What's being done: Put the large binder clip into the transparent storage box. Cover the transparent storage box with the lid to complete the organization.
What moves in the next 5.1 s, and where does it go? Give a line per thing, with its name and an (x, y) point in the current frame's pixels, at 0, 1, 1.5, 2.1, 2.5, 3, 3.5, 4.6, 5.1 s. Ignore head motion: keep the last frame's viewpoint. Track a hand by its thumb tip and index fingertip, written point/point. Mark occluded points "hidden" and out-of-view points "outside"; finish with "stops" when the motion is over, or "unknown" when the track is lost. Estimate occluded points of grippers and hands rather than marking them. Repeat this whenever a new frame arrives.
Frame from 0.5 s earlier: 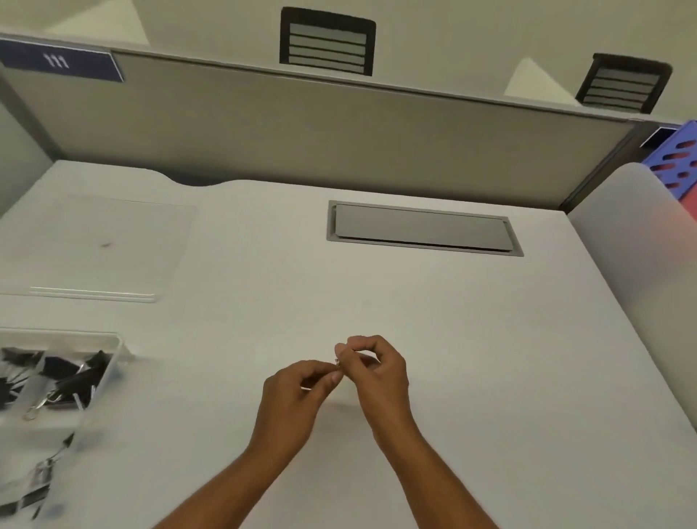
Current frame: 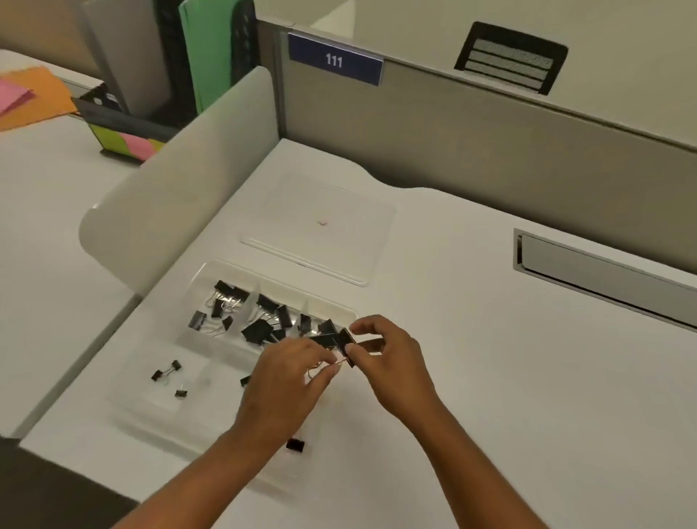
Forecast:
large black binder clip: (344, 346) (305, 330) (305, 322) (319, 339) (332, 337) (326, 347) stops
transparent plastic lid with orange dot: (321, 226) (321, 226) (321, 226) (321, 226) (321, 226) (321, 226) (320, 225) (333, 243) (261, 308)
left hand: (337, 369)/(334, 365) (291, 350)/(289, 329) (295, 348)/(291, 321) (300, 342)/(301, 311) (313, 325)/(315, 321) (288, 276)/(297, 266) (270, 227)/(261, 209) (245, 198)/(258, 200) (155, 306)/(156, 273)
right hand: (350, 344)/(349, 332) (305, 316)/(304, 323) (313, 316)/(306, 314) (329, 333)/(323, 319) (321, 334)/(326, 322) (363, 281)/(361, 278) (356, 245)/(374, 245) (500, 243)/(454, 250) (429, 371)/(438, 359)

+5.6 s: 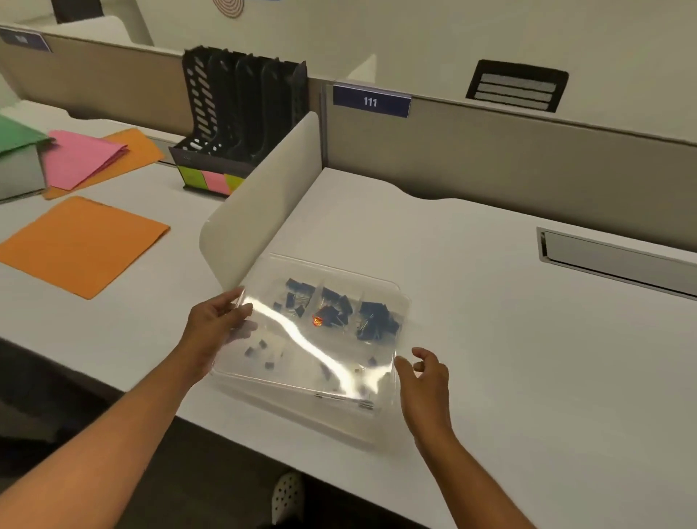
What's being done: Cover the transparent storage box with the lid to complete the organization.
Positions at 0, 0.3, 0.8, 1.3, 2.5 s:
left hand: (251, 306)/(245, 289) (262, 300)/(258, 281) (255, 302)/(257, 287) (265, 294)/(265, 281) (296, 246)/(295, 251)
right hand: (402, 355)/(412, 345) (382, 367)/(400, 354) (381, 377)/(398, 370) (387, 370)/(403, 365) (403, 279)/(408, 294)

